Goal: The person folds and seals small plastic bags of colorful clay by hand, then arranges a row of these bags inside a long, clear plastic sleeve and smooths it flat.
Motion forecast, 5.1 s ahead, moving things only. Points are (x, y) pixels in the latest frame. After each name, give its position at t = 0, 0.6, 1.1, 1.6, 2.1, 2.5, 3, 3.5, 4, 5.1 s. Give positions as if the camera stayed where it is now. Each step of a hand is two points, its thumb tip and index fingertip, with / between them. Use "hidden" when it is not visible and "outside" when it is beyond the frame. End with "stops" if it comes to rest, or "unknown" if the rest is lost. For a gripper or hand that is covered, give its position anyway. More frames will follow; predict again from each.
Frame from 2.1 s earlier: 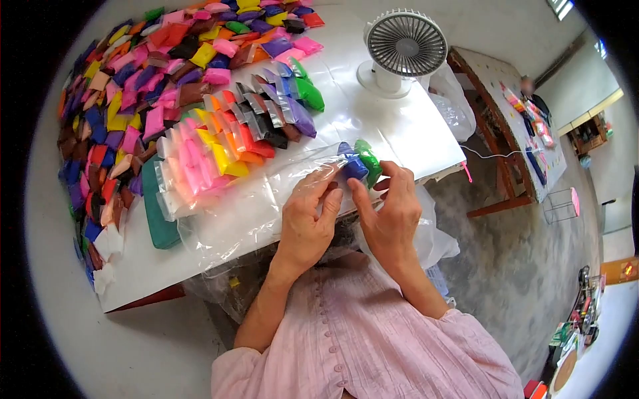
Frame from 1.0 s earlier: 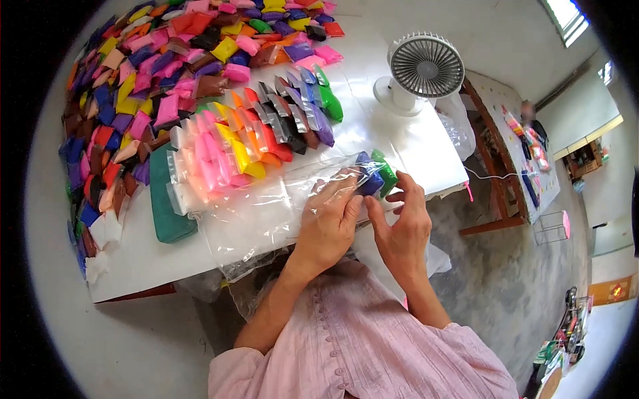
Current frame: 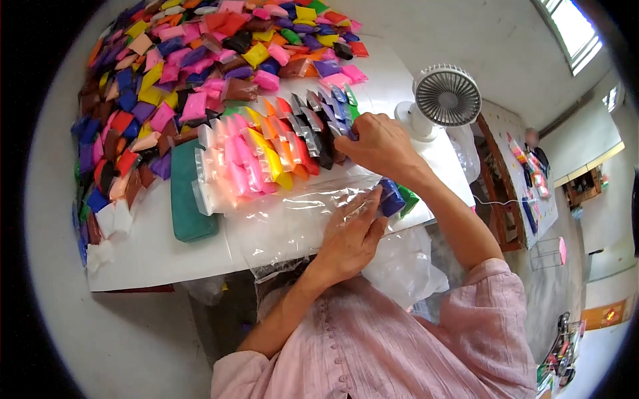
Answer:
long clear plastic sleeve: (319, 219) (319, 220) (318, 220) (317, 221) (318, 219) (320, 215) (322, 215) (318, 215) (311, 220) (307, 222)
purple and brown clay bags: (341, 143) (344, 144) (409, 220) (388, 216) (384, 212) (378, 194) (382, 196) (370, 203) stops
left hand: (382, 221)/(378, 188) (382, 218)/(377, 188) (372, 223)/(380, 192) (350, 213)/(364, 187) (354, 222)/(354, 199) (352, 219)/(353, 197) (353, 221)/(354, 198) (354, 224)/(354, 200) (353, 227)/(357, 198) (349, 227)/(355, 195)
right hand: (337, 141)/(366, 149) (346, 148)/(365, 142) (413, 226)/(418, 205) (386, 227)/(404, 206) (378, 224)/(398, 205) (368, 209)/(392, 195) (379, 220)/(393, 209) (405, 198)/(411, 189) (287, 158)/(333, 157) (314, 155)/(331, 149)

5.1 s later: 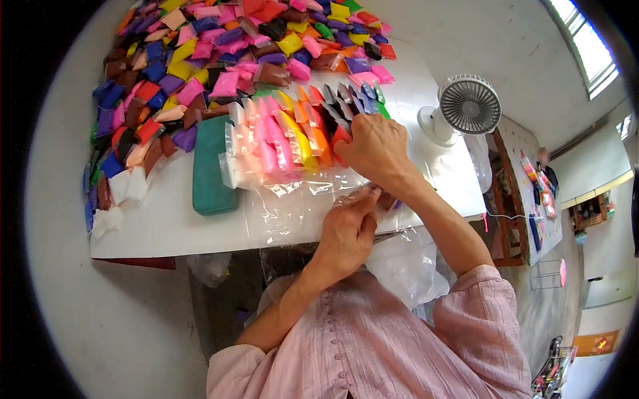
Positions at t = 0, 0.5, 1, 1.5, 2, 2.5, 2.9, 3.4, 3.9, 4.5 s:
red and black clay bags: (342, 138) (422, 222) (380, 208) (374, 208) (370, 190) (370, 184) stops
yellow and orange clay bags: (316, 155) (316, 155) (316, 155) (316, 155) (316, 155) (316, 155) (316, 155) (312, 157) (311, 148) (383, 210)
left hand: (370, 216)/(379, 186) (370, 213)/(376, 190) (354, 206)/(362, 179) (351, 214)/(350, 195) (353, 209)/(354, 191) (352, 209)/(350, 189) (354, 214)/(352, 186) (352, 219)/(355, 189) (349, 217)/(355, 193) (348, 214)/(352, 188)
right hand: (343, 144)/(359, 141) (429, 232)/(439, 213) (386, 212)/(402, 198) (373, 216)/(395, 202) (367, 211)/(384, 204) (366, 209)/(373, 211) (390, 191)/(402, 189) (290, 150)/(333, 152) (306, 154)/(329, 152) (385, 218)/(398, 190)

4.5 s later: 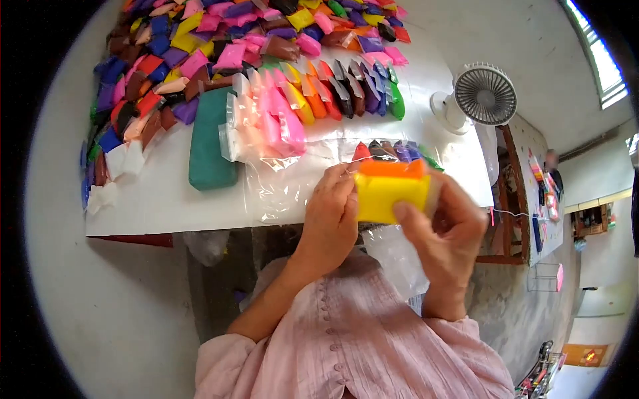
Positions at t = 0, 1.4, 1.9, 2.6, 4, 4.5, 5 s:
yellow and orange clay bags: (392, 193) (349, 172) (348, 166) (354, 165) stops
pair of pink clay bags: (285, 136) (285, 136) (285, 136) (285, 136) (286, 130) (361, 207) (341, 200)
left hand: (353, 195)/(360, 168) (324, 192)/(327, 169) (321, 196)/(326, 174) (334, 202)/(328, 170) (332, 207)/(332, 178) (308, 182)/(330, 158) (298, 183)/(326, 167)
right hand: (396, 201)/(410, 172) (346, 194)/(368, 189) (339, 194)/(351, 200) (364, 213)/(371, 203) (290, 121)/(314, 117) (363, 212)/(377, 191) (348, 211)/(368, 192)

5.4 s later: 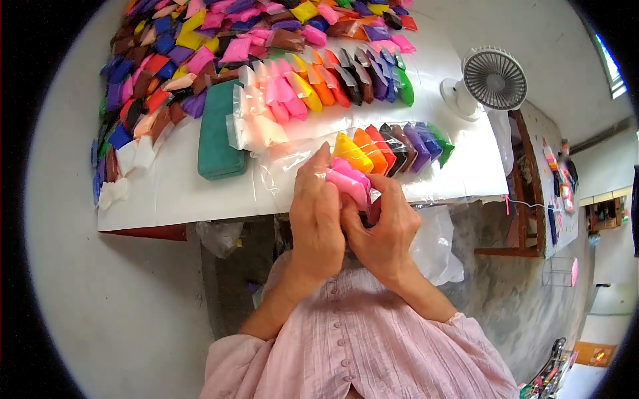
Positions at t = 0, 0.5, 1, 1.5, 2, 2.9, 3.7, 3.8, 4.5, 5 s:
pair of pink clay bags: (348, 182) (330, 160) (330, 155) (327, 152) (328, 155) (334, 155) (331, 147) stops
white and peach clay bags: (257, 133) (257, 133) (257, 133) (257, 133) (257, 133) (257, 133) (245, 125) (245, 124) (247, 129) (329, 172)
left hand: (323, 185)/(326, 148) (325, 200)/(314, 169) (318, 188)/(310, 157) (323, 188)/(315, 157) (318, 187)/(315, 158) (341, 190)/(330, 161) (350, 208)/(341, 175) (350, 208)/(340, 175) (337, 200)/(333, 171) (326, 195)/(319, 159)
right hand: (348, 202)/(368, 177) (332, 179)/(355, 166) (334, 189)/(343, 181) (332, 189)/(339, 178) (344, 196)/(354, 190) (361, 162)/(368, 159) (231, 140)/(269, 140) (239, 137)/(270, 140) (246, 140)/(272, 133) (337, 173)/(335, 156)

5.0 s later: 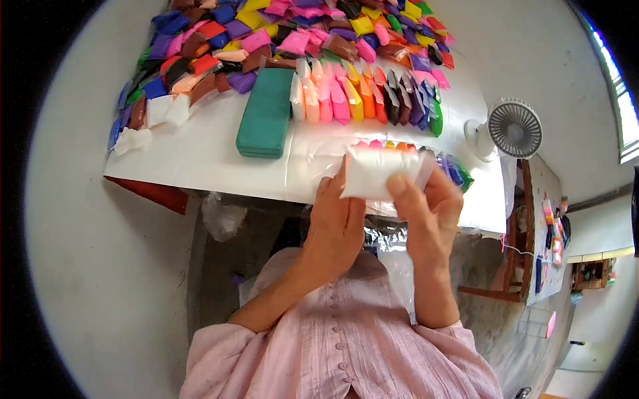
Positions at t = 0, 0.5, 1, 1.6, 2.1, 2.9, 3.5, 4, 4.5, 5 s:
long clear plastic sleeve: (384, 185) (391, 188) (392, 186) (393, 187) (395, 185) (397, 185) (394, 181) (394, 181) (408, 181) (398, 184)
yellow and orange clay bags: (383, 145) (383, 145) (383, 145) (383, 145) (383, 145) (383, 145) (383, 145) (383, 145) (383, 145) (400, 164)
pair of pink clay bags: (367, 145) (367, 145) (367, 145) (367, 145) (367, 145) (367, 145) (367, 145) (367, 145) (367, 145) (377, 166)
white and peach clay bags: (381, 173) (378, 197) (373, 195) (369, 190) (366, 189) (348, 168) (343, 157) (342, 151) (343, 152) hidden
left hand: (359, 196)/(360, 162) (346, 200)/(350, 149) (344, 202)/(350, 169) (342, 199)/(344, 159) (347, 208)/(338, 163) (331, 231)/(332, 231) (324, 232)/(327, 233) (325, 229)/(328, 233) (302, 228)/(296, 232) (389, 188)/(408, 133)
right hand: (392, 175)/(388, 161) (385, 207)/(390, 186) (376, 207)/(393, 186) (366, 203)/(392, 181) (361, 204)/(387, 182) (345, 186)/(367, 185) (332, 174)/(358, 181) (331, 171)/(350, 182) (422, 220)/(443, 217) (436, 196)/(462, 143)

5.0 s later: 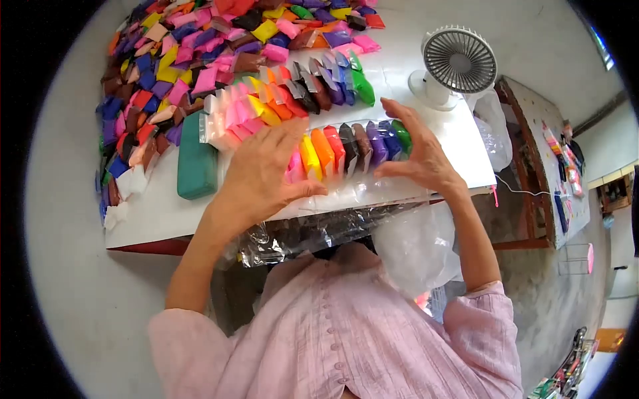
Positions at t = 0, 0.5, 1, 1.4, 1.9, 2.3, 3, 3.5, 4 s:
long clear plastic sleeve: (327, 175) (327, 170) (328, 165) (326, 165) (326, 166) (328, 167) (334, 163) stops
yellow and orange clay bags: (316, 155) (317, 152) (325, 146) (325, 143) (325, 142) (324, 145) (330, 141) stops
pair of pink clay bags: (295, 167) (296, 166) (306, 160) (308, 158) (309, 159) (305, 166) hidden hidden hidden
left hand: (310, 184)/(307, 122) (309, 178)/(307, 125) (323, 169)/(318, 112) (325, 163)/(314, 122) (325, 165)/(314, 121) (320, 173)/(324, 129) (323, 163)/(329, 141) (326, 159)/(329, 143) (326, 158)/(326, 144)
right hand: (375, 172)/(385, 103) (367, 171)/(373, 107) (353, 174)/(361, 102) (344, 165)/(358, 115) (341, 167)/(352, 116) (362, 257)/(357, 200) (400, 145)/(400, 126) (396, 145)/(396, 136) (382, 162)/(380, 135)

